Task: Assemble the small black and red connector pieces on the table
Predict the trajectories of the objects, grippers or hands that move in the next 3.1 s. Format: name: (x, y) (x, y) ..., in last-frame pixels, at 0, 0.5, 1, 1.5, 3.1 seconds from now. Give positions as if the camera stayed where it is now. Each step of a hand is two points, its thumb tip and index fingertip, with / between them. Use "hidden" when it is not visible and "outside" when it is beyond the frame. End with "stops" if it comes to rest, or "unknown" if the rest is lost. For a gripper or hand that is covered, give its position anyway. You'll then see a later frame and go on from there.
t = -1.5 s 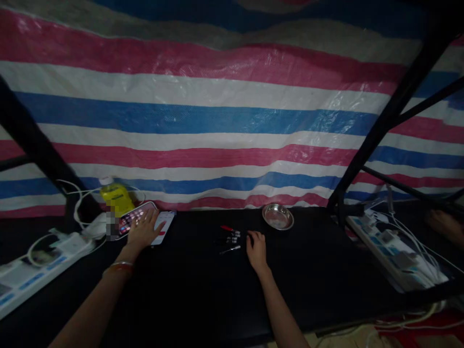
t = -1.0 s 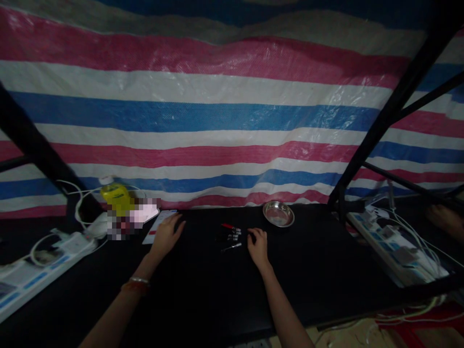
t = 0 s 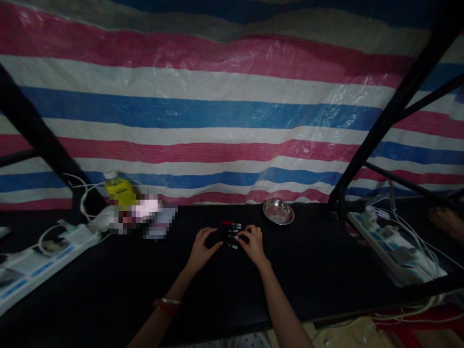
left hand: (221, 242)/(218, 231) (218, 242)/(214, 225) (219, 245)/(217, 230) (221, 239)/(227, 227) (234, 249)/(233, 232)
right hand: (238, 238)/(237, 235) (249, 227)/(249, 225) (238, 237)/(236, 233) (234, 241)/(233, 237) (243, 232)/(242, 228)

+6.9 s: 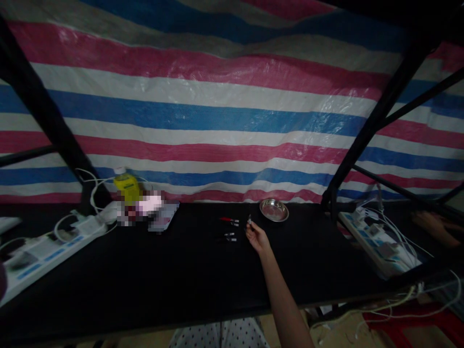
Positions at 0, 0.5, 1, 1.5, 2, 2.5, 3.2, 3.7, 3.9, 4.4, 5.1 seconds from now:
black pen-shaped connector piece: (249, 221) (247, 221) (240, 217) (232, 223) (229, 224) (227, 230) stops
right hand: (251, 223)/(250, 222) (250, 224)/(248, 223) (246, 224)/(244, 225) (243, 225)/(240, 224) (243, 226)/(240, 225) (242, 231)/(237, 229) (249, 226)/(247, 223) (249, 226)/(246, 224) (250, 226)/(247, 224) (249, 229)/(246, 224) (240, 228)/(239, 223)

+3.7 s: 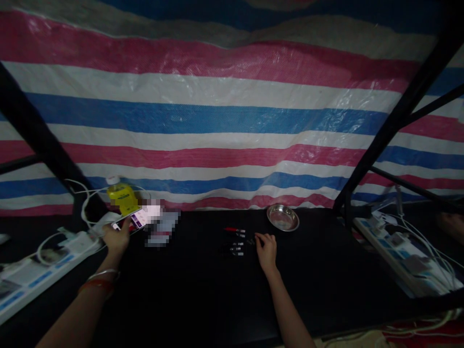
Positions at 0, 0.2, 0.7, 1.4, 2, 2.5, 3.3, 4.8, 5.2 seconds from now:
right hand: (257, 237)/(254, 234) (258, 237)/(254, 234) (257, 240)/(253, 234) (247, 239)/(246, 233) (246, 235)/(244, 235) (239, 243)/(239, 247) (254, 235)/(251, 232) (238, 255)/(235, 254) (238, 254)/(235, 254)

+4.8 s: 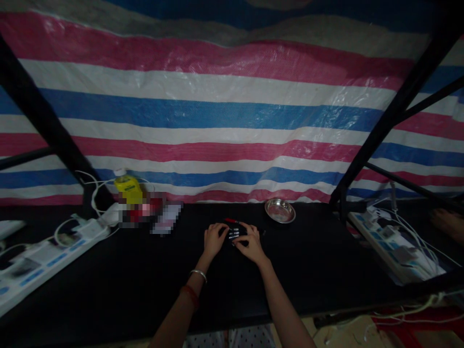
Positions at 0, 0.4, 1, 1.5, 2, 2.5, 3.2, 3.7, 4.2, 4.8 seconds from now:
red pen-shaped connector piece: (232, 221) (232, 221) (232, 221) (232, 221) (233, 221) (226, 221) (228, 233) (228, 228) stops
left hand: (228, 229)/(229, 228) (227, 228)/(228, 229) (227, 228)/(228, 228) (233, 230)/(232, 228) (230, 229)/(231, 228) (220, 226)/(213, 214) (226, 232)/(226, 221) (225, 228)/(225, 226) (228, 222)/(228, 221) (209, 221)/(209, 218)
right hand: (237, 243)/(233, 242) (236, 243)/(234, 243) (238, 242)/(239, 241) (247, 239)/(245, 237) (242, 223)/(241, 218) (235, 227)/(234, 226) (233, 235)/(231, 239) (245, 227)/(246, 239) unknown

